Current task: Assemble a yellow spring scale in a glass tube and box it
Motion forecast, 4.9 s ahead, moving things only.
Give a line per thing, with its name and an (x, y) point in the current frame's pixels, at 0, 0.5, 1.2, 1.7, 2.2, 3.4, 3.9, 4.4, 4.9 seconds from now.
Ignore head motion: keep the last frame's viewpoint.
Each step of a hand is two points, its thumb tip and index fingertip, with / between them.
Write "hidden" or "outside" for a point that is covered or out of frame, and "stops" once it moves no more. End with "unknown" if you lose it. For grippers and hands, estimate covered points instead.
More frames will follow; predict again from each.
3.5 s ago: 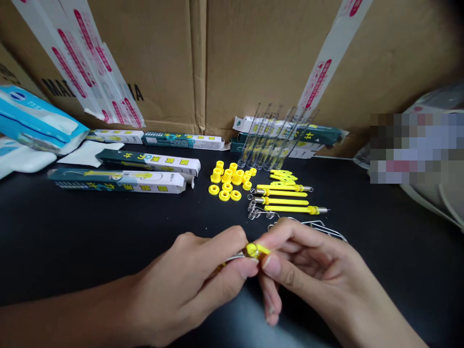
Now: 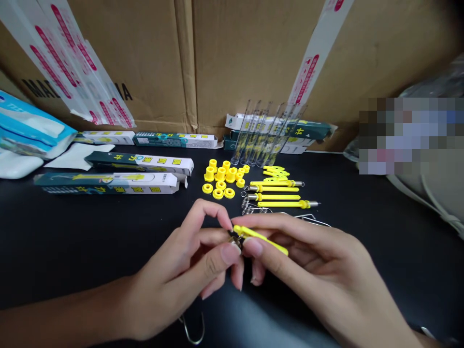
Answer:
yellow rod with metal spring, ring and hook: (233, 242) (221, 252) (206, 260) (203, 251) (207, 259) (208, 261) (206, 256) (210, 256) (211, 253)
flat yellow plastic handle: (260, 239) (250, 237) (250, 250) (268, 247) (286, 263) hidden (268, 243) (258, 250) (254, 252)
left hand: (238, 240)/(230, 236) (243, 254)/(242, 247) (227, 252)/(221, 248) (228, 245)/(223, 251) (235, 255)/(232, 256) (230, 245)/(221, 248) (228, 249)/(225, 248) (229, 247)/(227, 246) (231, 249)/(228, 245)
right hand: (242, 240)/(231, 230) (241, 234)/(243, 251) (244, 239)/(231, 249) (249, 247)/(231, 227) (239, 244)/(238, 263) (236, 238)/(232, 265) (253, 248)/(241, 232) (250, 255)/(235, 237) (247, 257)/(237, 253)

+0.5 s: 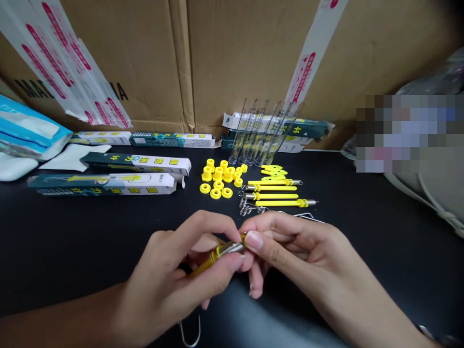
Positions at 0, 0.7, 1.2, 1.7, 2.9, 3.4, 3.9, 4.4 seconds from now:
yellow rod with metal spring, ring and hook: (217, 253) (202, 261) (199, 252) (202, 261) (204, 262) (202, 258) (206, 257) (208, 254)
flat yellow plastic handle: (245, 238) (246, 251) (264, 248) (282, 263) hidden (264, 243) (254, 250) (251, 253)
left hand: (239, 255)/(237, 248) (223, 253)/(217, 250) (224, 246)/(219, 253) (231, 255)/(228, 258) (226, 246)/(218, 249) (224, 250)/(221, 249) (226, 248)/(224, 247) (227, 249)/(225, 246)
right hand: (235, 235)/(238, 253) (239, 240)/(226, 250) (245, 248)/(226, 228) (235, 246)/(233, 264) (231, 239)/(228, 267) (249, 249)/(237, 233) (246, 256)/(231, 237) (244, 258)/(233, 254)

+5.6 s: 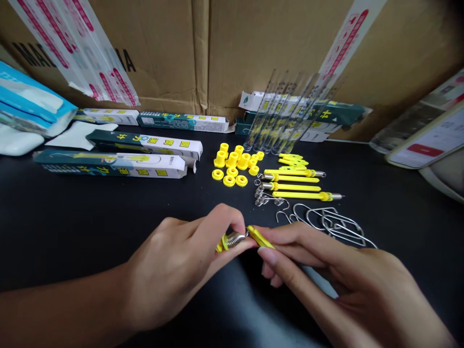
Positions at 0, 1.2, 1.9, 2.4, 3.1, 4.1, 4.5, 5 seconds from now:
yellow rod with metal spring, ring and hook: (224, 243) (222, 241) (225, 248) (220, 250) (236, 251) (250, 250) (267, 203) (265, 211)
flat yellow plastic handle: (262, 240) (259, 237) (264, 233) (263, 238) (287, 246) (278, 220) (282, 187) (273, 202)
left hand: (240, 237)/(237, 238) (237, 237)/(234, 236) (238, 239)/(242, 240) (246, 246)/(236, 248) (253, 252)/(258, 269) (256, 251)/(258, 273) (260, 212)/(258, 234) (261, 222)/(255, 253)
right hand: (260, 254)/(245, 242) (257, 250)/(245, 244) (265, 241)/(252, 232) (268, 248)/(250, 244) (272, 258)/(263, 234) (290, 242)/(273, 249) (295, 198)/(278, 207) (290, 216)/(278, 232)

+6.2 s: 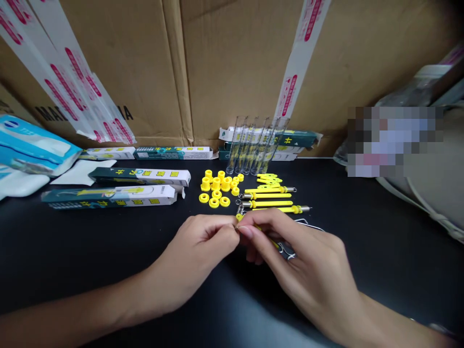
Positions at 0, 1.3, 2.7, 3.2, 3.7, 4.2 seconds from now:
yellow rod with metal spring, ring and hook: hidden (203, 269) (198, 278) (199, 280) (199, 281) (197, 293)
flat yellow plastic handle: (250, 224) (237, 214) (235, 214) stops
left hand: (237, 230)/(234, 256) (228, 212)/(215, 229) (227, 211)/(215, 227) (228, 213)/(218, 229) stops
right hand: (247, 229)/(240, 235) (237, 220)/(229, 213) (237, 214)/(230, 213) (238, 217)/(232, 212) (236, 223)/(232, 214) (233, 224)/(227, 216)

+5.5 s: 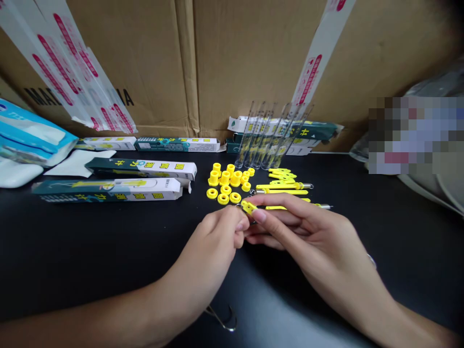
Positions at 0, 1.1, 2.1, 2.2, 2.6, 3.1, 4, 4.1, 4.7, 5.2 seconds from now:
yellow rod with metal spring, ring and hook: (211, 308) (219, 317) (228, 322) (229, 324) (239, 222) (240, 220) (244, 216) (246, 221) (238, 231) (243, 235)
flat yellow plastic handle: (250, 209) (251, 213) (245, 216) (245, 217) (251, 217) (256, 217) (266, 213) (269, 212) (267, 215) (264, 217)
left hand: (239, 216)/(233, 231) (246, 194)/(236, 236) (238, 206)/(242, 244) (237, 206)/(241, 246) (242, 202)/(238, 240) unknown
right hand: (255, 214)/(248, 207) (252, 216)/(244, 211) (247, 223)/(236, 215) (247, 222)/(234, 214) (251, 215)/(239, 218) (255, 213)/(246, 214) (269, 214)/(260, 211) (271, 214)/(260, 210) (269, 222)/(261, 215) (266, 226)/(260, 223)

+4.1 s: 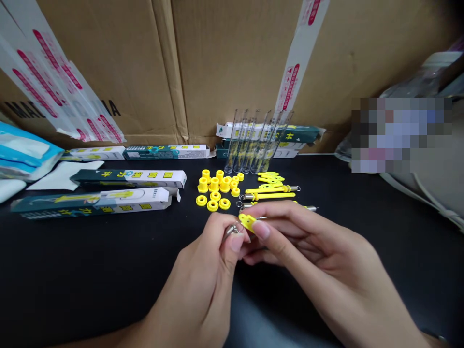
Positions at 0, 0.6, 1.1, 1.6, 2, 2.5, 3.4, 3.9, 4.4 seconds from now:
yellow rod with metal spring, ring and hook: (229, 231) (222, 241) (226, 246) (240, 230) (236, 236) hidden hidden (233, 235) (232, 239)
flat yellow plastic handle: (248, 222) (248, 225) (245, 227) (254, 232) (257, 238) (260, 239) (258, 235) (256, 230) (271, 243)
left hand: (239, 229)/(253, 244) (240, 232)/(245, 252) (243, 233)/(251, 257) (237, 236)/(244, 259) (240, 238)/(241, 260) (234, 238)/(242, 251) (234, 238)/(238, 261) (230, 239)/(235, 258) (230, 237)/(232, 255)
right hand: (250, 225)/(241, 221) (249, 232)/(242, 225) (247, 236)/(241, 233) (253, 232)/(251, 234) (256, 238)/(249, 237) (258, 235)/(250, 237) (251, 225)/(251, 237) (254, 232)/(248, 230) (249, 242)/(236, 229)

